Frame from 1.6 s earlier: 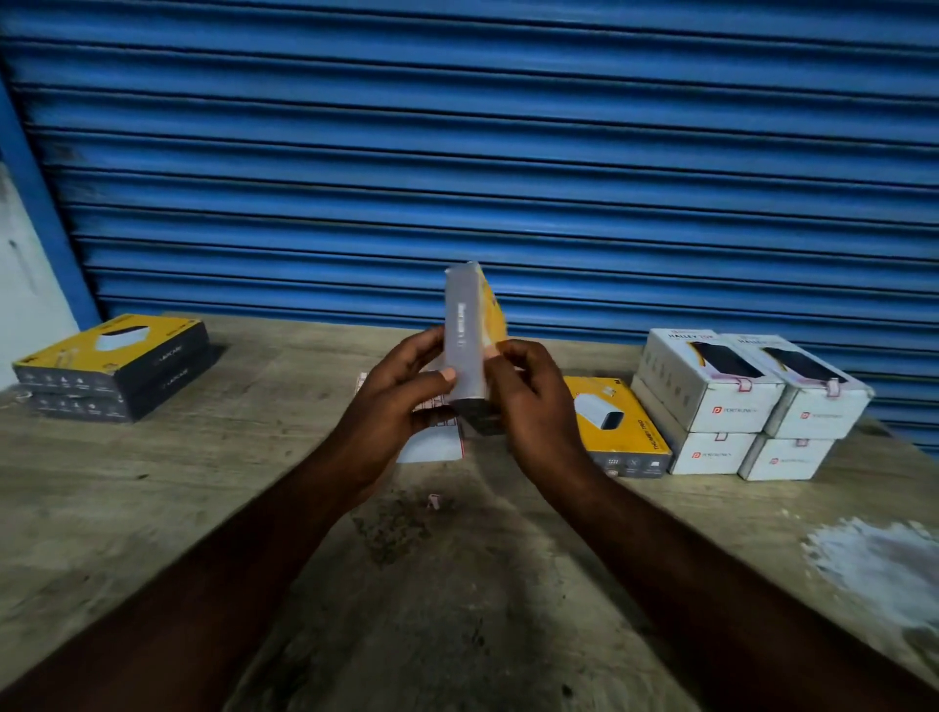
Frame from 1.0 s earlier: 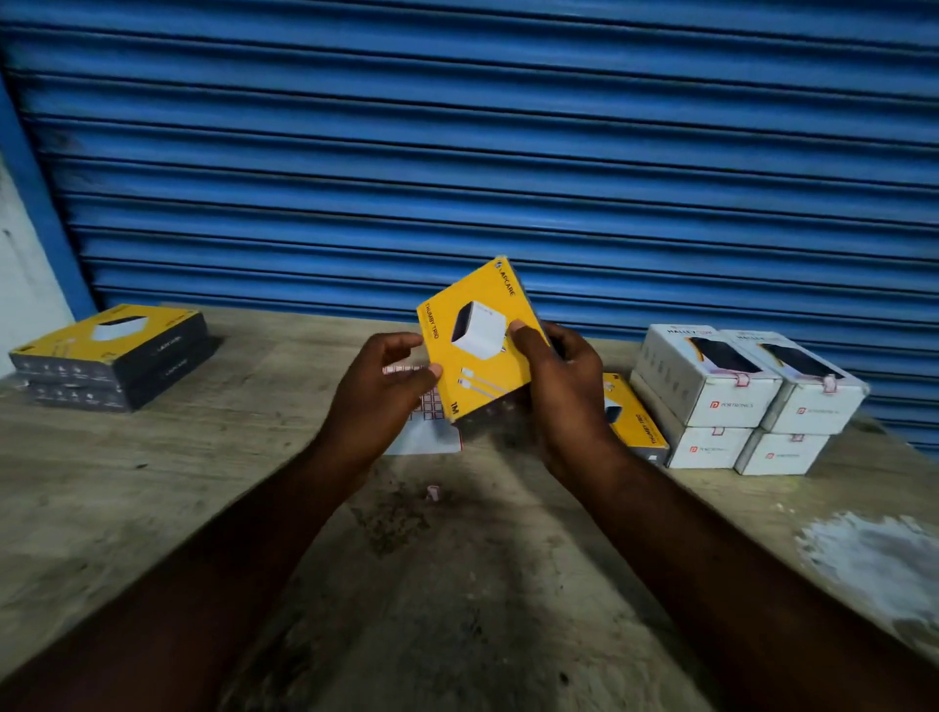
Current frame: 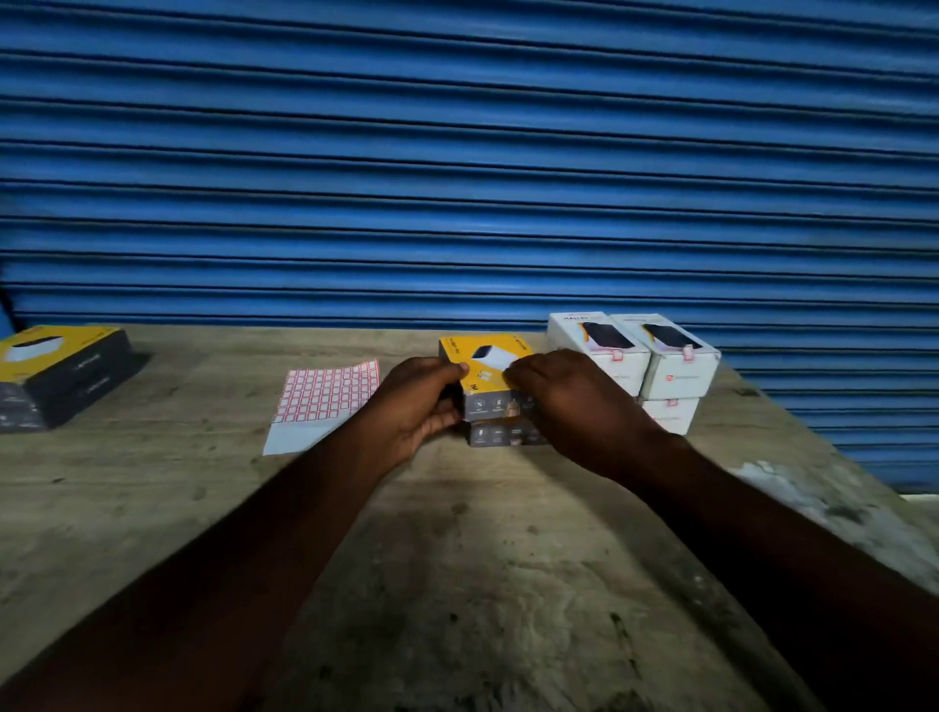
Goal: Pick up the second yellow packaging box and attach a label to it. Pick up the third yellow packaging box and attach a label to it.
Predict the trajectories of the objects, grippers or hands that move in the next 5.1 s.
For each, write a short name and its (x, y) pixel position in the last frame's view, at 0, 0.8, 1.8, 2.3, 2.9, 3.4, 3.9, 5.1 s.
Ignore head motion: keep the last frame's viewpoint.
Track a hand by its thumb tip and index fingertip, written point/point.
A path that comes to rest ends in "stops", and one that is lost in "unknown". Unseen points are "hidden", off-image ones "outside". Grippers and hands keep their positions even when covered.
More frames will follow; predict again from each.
yellow and grey packaging box: (491, 373) (512, 378) (498, 385) stops
yellow and grey packaging box: (51, 360) (51, 360) (51, 360) (40, 358) (75, 362) (98, 366) (185, 333) (324, 398)
small red-bordered white label: hidden hidden hidden hidden hidden hidden (165, 328) (314, 329)
left hand: (464, 370)/(474, 370) (475, 366)/(474, 360) (200, 395)/(203, 372) outside (22, 422)/(9, 364) (23, 403)/(25, 362) (101, 341)/(76, 291) (286, 339)/(270, 309)
right hand: (546, 414)/(516, 380) (568, 426)/(527, 392) (249, 427)/(255, 385) (40, 421)/(52, 359) (101, 407)/(106, 353) (122, 404)/(126, 343) (194, 344)/(208, 290) (324, 327)/(322, 320)

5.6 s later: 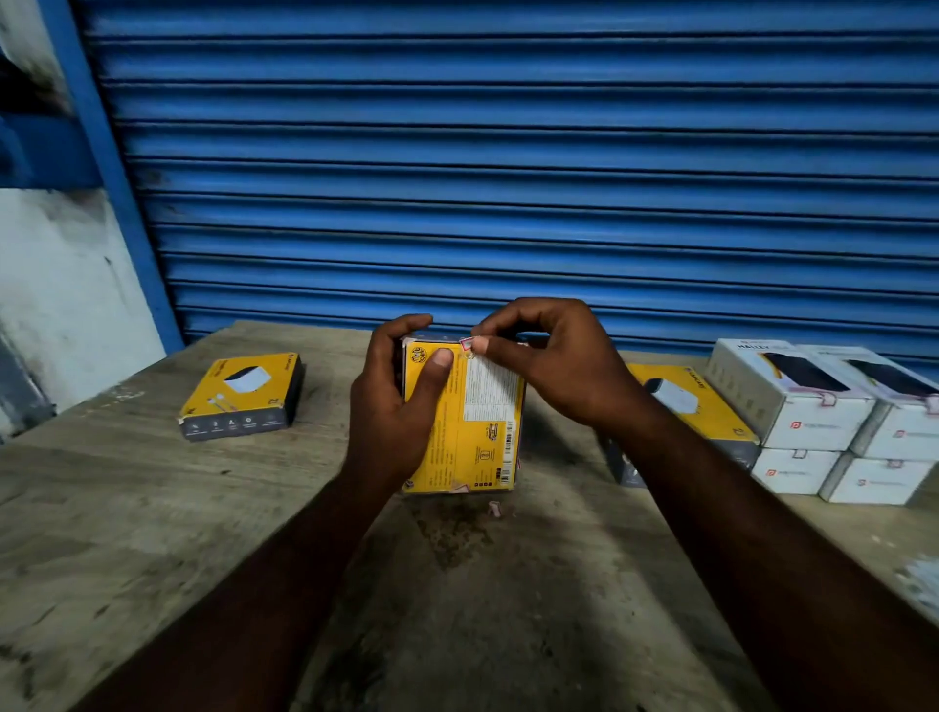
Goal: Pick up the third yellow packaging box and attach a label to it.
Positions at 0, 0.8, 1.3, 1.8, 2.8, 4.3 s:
small red-bordered white label: (468, 345) (480, 339) (485, 317) (497, 350) (500, 363) (484, 339)
left hand: (438, 353)/(426, 321) (444, 344)/(433, 315) (434, 339)/(422, 311) (453, 348)/(443, 316) (464, 358)/(454, 322) (445, 341)/(441, 313)
right hand: (477, 339)/(477, 338) (490, 339)/(485, 334) (491, 319)/(491, 318) (498, 345)/(483, 330) (494, 367)/(499, 360) (470, 357)/(488, 284)

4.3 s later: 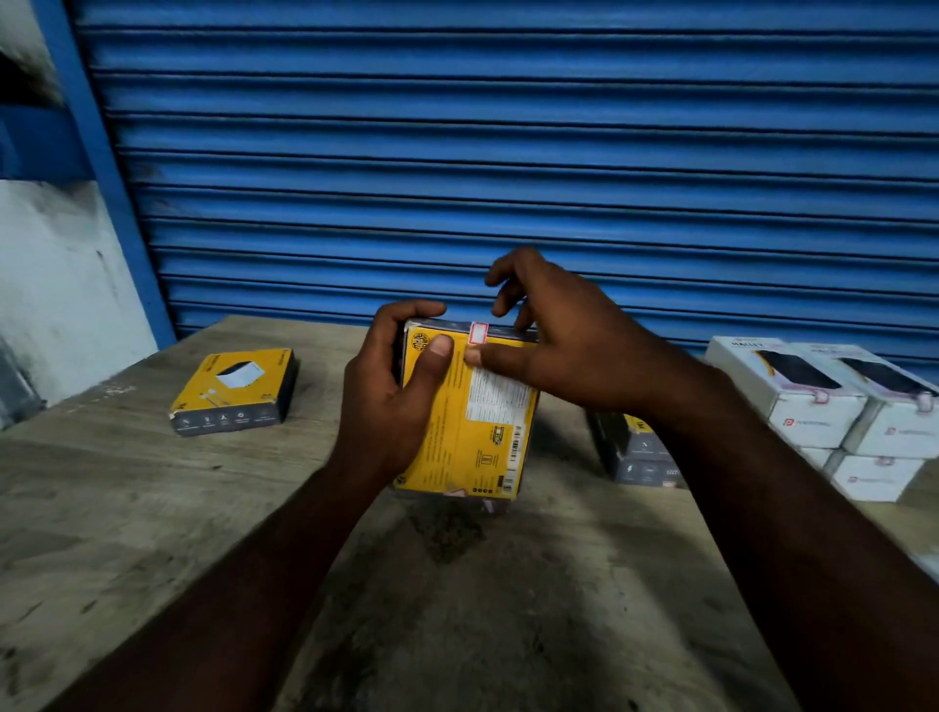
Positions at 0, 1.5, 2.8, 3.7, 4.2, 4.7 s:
yellow and grey packaging box: (465, 411) (464, 395) (461, 376) (466, 387) (457, 391) (447, 358)
small red-bordered white label: (478, 333) (465, 327) (460, 342) (472, 346) (456, 333) (430, 287)
small red-bordered white label: (455, 492) (465, 470) hidden hidden hidden (462, 429)
left hand: (439, 335)/(435, 307) (436, 338)/(412, 290) (445, 329)/(434, 304) (471, 353)/(424, 300) (441, 351)/(409, 283) (428, 339)/(391, 303)
right hand: (464, 351)/(482, 278) (468, 340)/(476, 288) (485, 295)/(481, 308) (500, 315)/(491, 310) (451, 330)/(481, 293) (476, 336)/(499, 318)

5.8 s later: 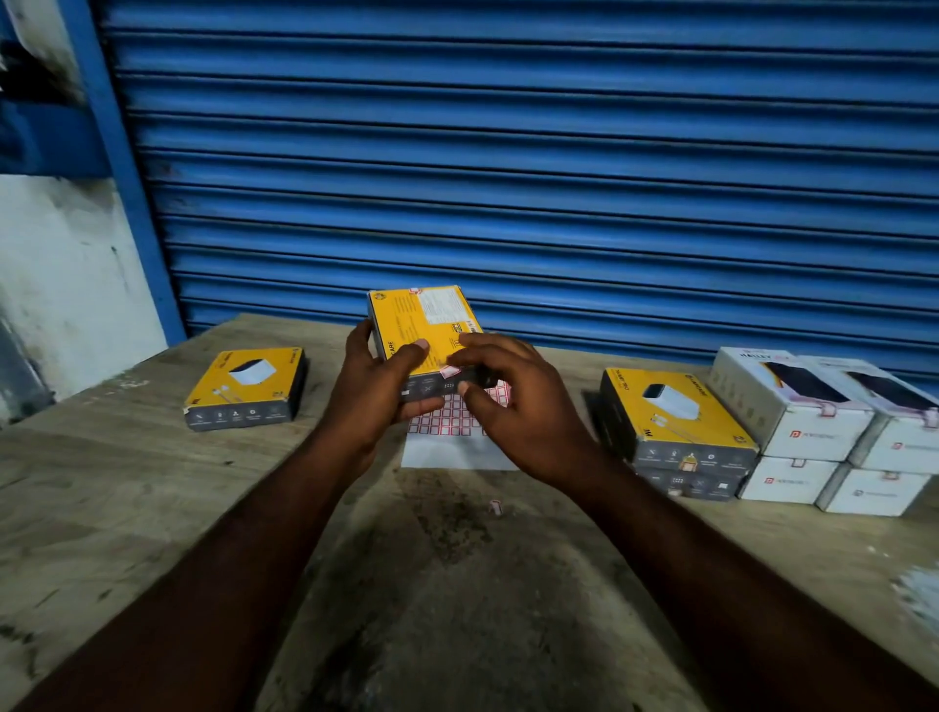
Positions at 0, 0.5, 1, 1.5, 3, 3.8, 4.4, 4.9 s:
yellow and grey packaging box: (428, 338) (428, 331) (428, 331) (442, 328) (434, 349) (456, 375) stops
small red-bordered white label: (417, 291) (417, 280) (417, 277) (439, 270) (426, 307) hidden hidden hidden
small red-bordered white label: (449, 373) (457, 380) (458, 381) (473, 391) (458, 385) (470, 412) stops
left hand: (421, 343)/(391, 313) (427, 346)/(381, 303) (432, 350)/(375, 304) (450, 357)/(381, 295) (428, 350)/(402, 332) (447, 368)/(427, 347) (448, 372)/(431, 358) (450, 373)/(432, 356)
right hand: (468, 383)/(452, 359) (468, 378)/(461, 370) (471, 377)/(466, 368) (486, 381)/(480, 380) (470, 379)/(472, 375) (474, 407)/(474, 401) stops

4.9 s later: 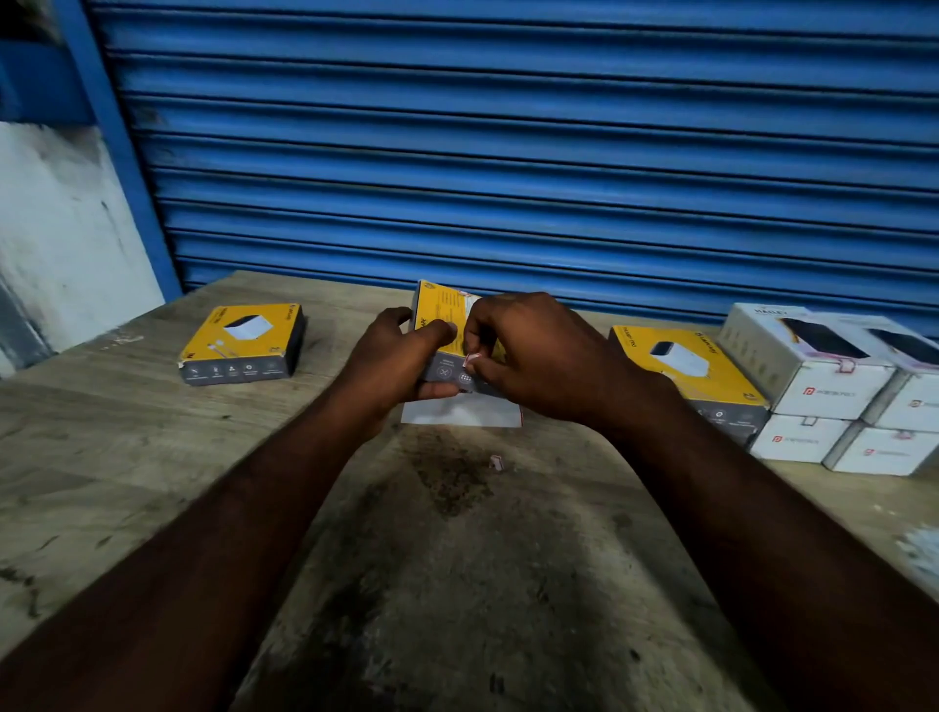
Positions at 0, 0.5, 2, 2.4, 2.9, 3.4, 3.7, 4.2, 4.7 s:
yellow and grey packaging box: (455, 335) (452, 325) (463, 334) (464, 321) (477, 313) (475, 298) (468, 315) (456, 350) (475, 336)
small red-bordered white label: hidden hidden (464, 288) (469, 279) (486, 264) (479, 236) (460, 246) (454, 284) (472, 289)
small red-bordered white label: (471, 360) (470, 348) (456, 364) (468, 347) (477, 349) (476, 353) (486, 378) hidden hidden
left hand: (450, 326)/(432, 310) (443, 319)/(426, 304) (441, 330)/(458, 332) (473, 338)/(464, 313) (465, 370)/(464, 297) (454, 341)/(423, 277) (451, 307)/(415, 280) (447, 289)/(401, 242) (466, 326)/(430, 232)
right hand: (469, 356)/(471, 350) (472, 357)/(466, 339) (459, 369)/(499, 319) (465, 361)/(484, 300) (483, 344)/(512, 286) (478, 344)/(533, 283) (483, 370)/(527, 286) (473, 380)/(484, 321) (477, 281)/(505, 267)

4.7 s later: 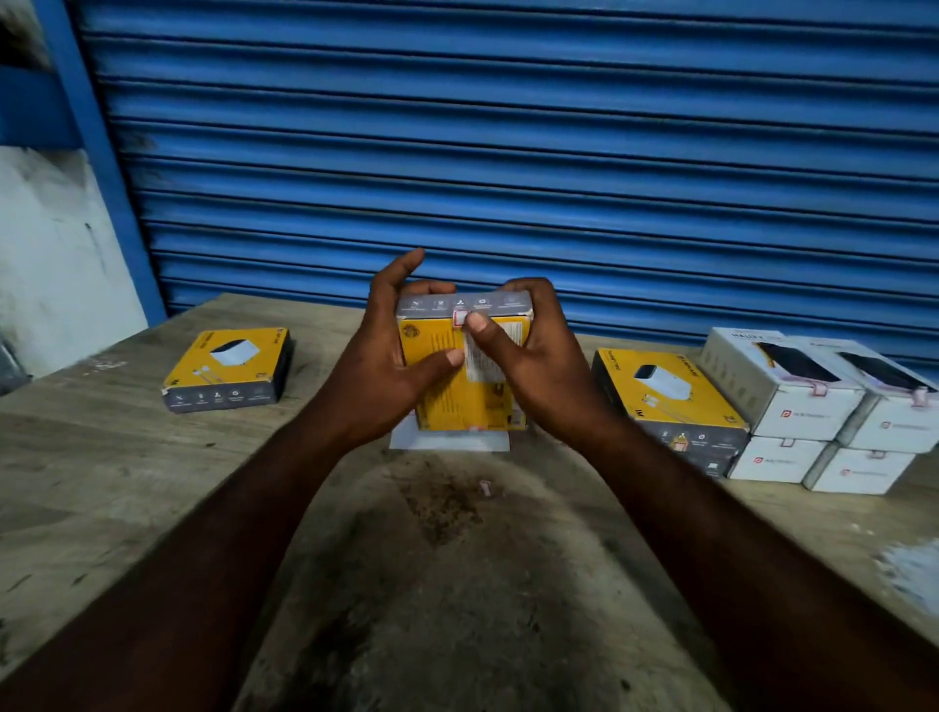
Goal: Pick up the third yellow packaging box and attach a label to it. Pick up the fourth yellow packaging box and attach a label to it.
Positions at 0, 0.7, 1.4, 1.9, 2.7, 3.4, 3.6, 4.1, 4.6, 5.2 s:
yellow and grey packaging box: (464, 361) (508, 328) (646, 354) (650, 365) (676, 370) stops
yellow and grey packaging box: (227, 367) (227, 367) (227, 367) (227, 367) (227, 367) (227, 365) (247, 367) (393, 366) (451, 371) (423, 369)
left hand: (455, 354)/(420, 262) (482, 358)/(471, 331) (650, 401)/(648, 359) (644, 402)/(645, 362) (355, 390)/(378, 363) (206, 418)/(178, 360) (226, 405)/(198, 341) (373, 308)/(354, 279) (438, 316)/(421, 295) (400, 301)/(383, 285)
right hand: (465, 310)/(493, 296) (540, 362)/(545, 319) (741, 404)/(718, 362) (759, 430)/(737, 405) (397, 430)/(394, 398) (249, 417)/(256, 360) (289, 393)/(273, 345) (427, 318)/(431, 281) (470, 315)/(459, 293) (430, 284)/(423, 284)

